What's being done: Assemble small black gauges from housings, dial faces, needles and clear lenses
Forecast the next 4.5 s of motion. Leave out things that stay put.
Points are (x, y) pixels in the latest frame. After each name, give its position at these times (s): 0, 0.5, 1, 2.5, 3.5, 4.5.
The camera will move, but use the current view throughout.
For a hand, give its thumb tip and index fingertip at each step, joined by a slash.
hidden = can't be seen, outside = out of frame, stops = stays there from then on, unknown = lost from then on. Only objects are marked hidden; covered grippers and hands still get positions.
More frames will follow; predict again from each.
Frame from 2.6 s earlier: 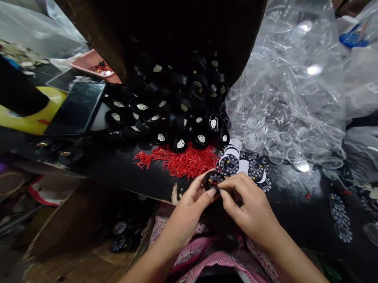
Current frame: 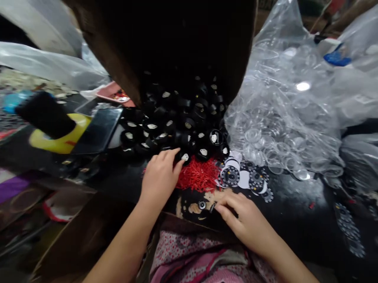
black gauge housing: (182, 158) (184, 177) (214, 195) (225, 206) (203, 193) (215, 198)
black printed dial face: hidden (243, 174) (242, 179) (227, 209) (204, 194) (217, 199)
left hand: (185, 159)/(182, 149) (188, 180)/(183, 165) (204, 184)/(215, 180) (227, 209)/(229, 196) (201, 191)/(204, 181) (215, 202)/(216, 191)
right hand: (222, 203)/(220, 208) (241, 172)/(241, 171) (244, 174)/(246, 183) (232, 203)/(230, 197) (221, 197)/(224, 202) (222, 202)/(227, 214)

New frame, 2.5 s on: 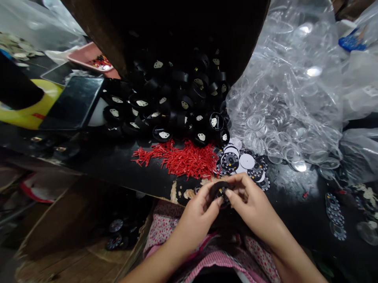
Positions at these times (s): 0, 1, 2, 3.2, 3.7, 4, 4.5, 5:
black gauge housing: (220, 193) (197, 179) (211, 184) (219, 180) (226, 190) (224, 192) hidden hidden
black printed dial face: (222, 196) (198, 180) (212, 186) (218, 181) (226, 192) (224, 194) hidden hidden
clear round lens: hidden hidden hidden (259, 153) (226, 191) (224, 193) hidden hidden
left hand: (222, 196)/(225, 183) (195, 177)/(198, 167) (211, 189)/(212, 177) (209, 177)/(219, 171) (226, 191)/(226, 172) (224, 196)/(227, 178) (144, 167)/(142, 154) (157, 139)/(150, 133)
right hand: (227, 190)/(226, 184) (217, 184)/(219, 189) (217, 189)/(222, 201) (257, 161)/(254, 149) (232, 169)/(228, 178) (225, 168)/(226, 184) (203, 189)/(205, 201) (227, 171)/(228, 164)

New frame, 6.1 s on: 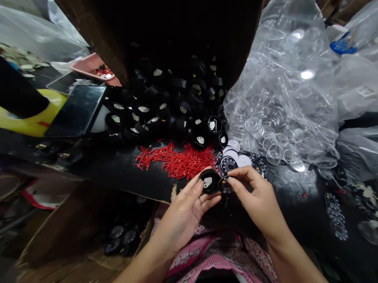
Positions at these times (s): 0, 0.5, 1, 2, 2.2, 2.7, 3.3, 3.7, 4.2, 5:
black gauge housing: (209, 182) (217, 185) (214, 200) (194, 180) (208, 180) (209, 184) (212, 184) (219, 185) (221, 185) (226, 195)
black printed dial face: (226, 185) (221, 188) (215, 204) (194, 180) (208, 181) (211, 186) (219, 186) (223, 186) (224, 185) hidden
red gauge needle: hidden hidden hidden (213, 182) (211, 184) (212, 188) (218, 186) (220, 186) (222, 185) hidden
clear round lens: hidden hidden hidden hidden hidden hidden hidden hidden (264, 163) (226, 196)
left hand: (206, 179)/(211, 172) (216, 189)/(217, 174) (215, 204)/(218, 190) (194, 178)/(196, 167) (207, 182)/(206, 170) (212, 188)/(212, 179) (212, 186)/(214, 175) (214, 186)/(214, 173) (215, 181)/(222, 175) (231, 196)/(232, 180)
right hand: (231, 178)/(229, 177) (224, 180)/(227, 182) (223, 199)/(221, 192) (216, 183)/(219, 189) (216, 185)/(216, 190) (217, 189)/(219, 198) (219, 186)/(218, 191) (247, 166)/(244, 166) (265, 160)/(263, 159) (230, 171)/(231, 187)

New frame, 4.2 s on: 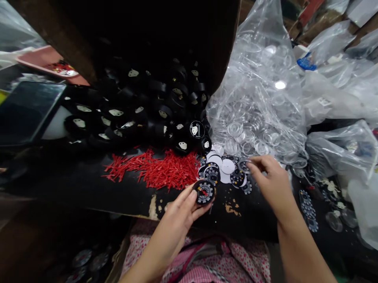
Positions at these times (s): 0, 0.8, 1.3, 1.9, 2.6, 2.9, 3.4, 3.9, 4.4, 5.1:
black gauge housing: (204, 192) (208, 203) (69, 272) hidden hidden hidden hidden hidden hidden hidden
black gauge housing: hidden hidden hidden (92, 152) (153, 186) (184, 203) (179, 202) (171, 196) (188, 192) (192, 210)
black printed dial face: hidden hidden hidden hidden hidden hidden (219, 178) (200, 184) (190, 194) hidden
clear round lens: (245, 166) (209, 204) hidden hidden hidden hidden hidden hidden hidden hidden
left hand: (197, 189)/(204, 182) (214, 203)/(215, 186) (93, 255)/(96, 236) (105, 149)/(81, 129) unknown
right hand: (245, 163)/(244, 163) (212, 177)/(213, 194) (200, 188)/(200, 199) (183, 209)/(185, 222) (172, 212)/(172, 215) (183, 207)/(189, 201) (216, 176)/(217, 174) (202, 187)/(202, 171) (194, 188)/(199, 187) (199, 208)/(195, 200)

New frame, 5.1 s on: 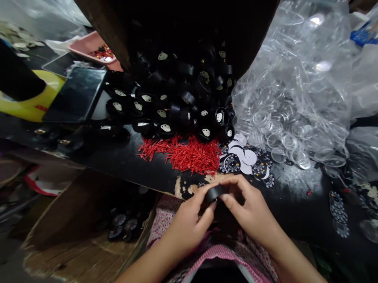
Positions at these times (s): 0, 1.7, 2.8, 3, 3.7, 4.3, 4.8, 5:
black gauge housing: (215, 194) (208, 173) (212, 175) (213, 175) (220, 176) (225, 187) (155, 218) hidden
black printed dial face: hidden (209, 174) (213, 176) (214, 176) (220, 177) (226, 188) hidden hidden
red gauge needle: hidden (210, 179) hidden hidden (220, 177) hidden hidden hidden
clear round lens: hidden hidden hidden hidden (261, 158) (226, 187) hidden hidden
left hand: (215, 201)/(219, 184) (207, 175)/(206, 162) (212, 180)/(212, 167) (210, 176)/(212, 168) (212, 172)/(221, 167) (230, 191)/(230, 171) (157, 221)/(160, 202) (138, 191)/(142, 172)
right hand: (223, 193)/(219, 185) (216, 180)/(214, 185) (220, 178)/(218, 182) (220, 177)/(219, 182) (265, 156)/(261, 145) (233, 163)/(230, 179) (231, 170)/(225, 175) (209, 180)/(206, 185)

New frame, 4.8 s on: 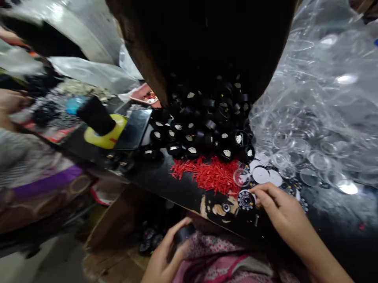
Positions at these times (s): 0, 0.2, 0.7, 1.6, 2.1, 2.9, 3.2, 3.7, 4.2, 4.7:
black gauge housing: (191, 152) (191, 152) (217, 189) (231, 204) (249, 192) (238, 202) (245, 196) (247, 204) (213, 207) (209, 203)
black printed dial face: (246, 200) hidden hidden (249, 198) (253, 196) (258, 194) (249, 199) (249, 207) (215, 209) (210, 203)
black dial face with white back: hidden hidden hidden (272, 179) (279, 179) (270, 171) stops
left hand: (187, 237)/(188, 218) (173, 206)/(176, 189) (217, 195)/(214, 171) (222, 195)/(231, 195) (240, 185)/(247, 181) (228, 196)/(235, 185) (242, 198)/(243, 185) (250, 208)/(248, 194) (216, 209)/(212, 196) (208, 202)/(208, 192)
right hand: (255, 191)/(249, 196) (234, 200)/(231, 205) (235, 204)/(233, 192) (266, 182)/(266, 168) (277, 177)/(276, 170) (264, 192)/(260, 180) (258, 195)/(247, 187) (253, 202)/(254, 195) (241, 198)/(237, 197) (232, 195)/(233, 196)

